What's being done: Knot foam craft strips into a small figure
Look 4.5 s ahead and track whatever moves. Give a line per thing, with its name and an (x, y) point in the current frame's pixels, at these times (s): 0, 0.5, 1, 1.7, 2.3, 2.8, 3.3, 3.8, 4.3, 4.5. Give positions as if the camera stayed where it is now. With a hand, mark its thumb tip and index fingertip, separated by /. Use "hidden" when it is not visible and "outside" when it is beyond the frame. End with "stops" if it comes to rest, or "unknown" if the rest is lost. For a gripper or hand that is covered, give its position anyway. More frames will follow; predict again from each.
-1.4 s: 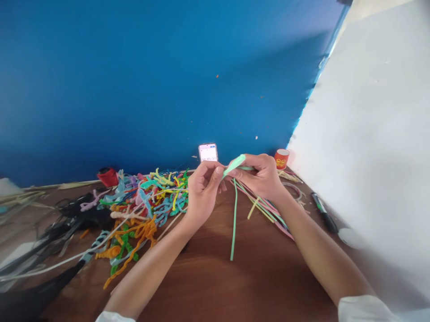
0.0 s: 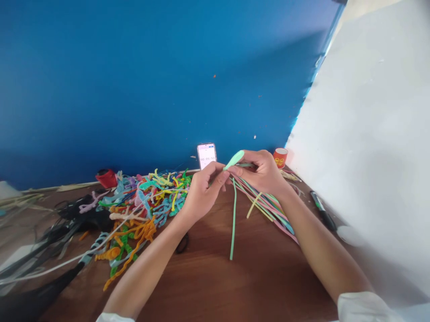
light green looped craft strip: (231, 163) (232, 174) (226, 164) (222, 158) (227, 168) (234, 177) (236, 173) (232, 160) (226, 169) (229, 173)
left hand: (229, 171)/(228, 177) (232, 182)/(225, 194) (220, 168)/(225, 174) (217, 172)/(219, 168) (230, 175)/(228, 189) (236, 188)/(230, 205) (233, 175)/(238, 186) (231, 173)/(228, 174) (225, 176)/(221, 181) (225, 181)/(226, 188)
right hand: (227, 175)/(228, 173) (230, 180)/(226, 177) (225, 171)/(231, 172) (221, 168)/(222, 171) (227, 174)/(229, 175) (235, 186)/(235, 187) (234, 178)/(238, 178) (227, 171)/(234, 173) (227, 176)/(222, 173) (230, 181)/(228, 180)

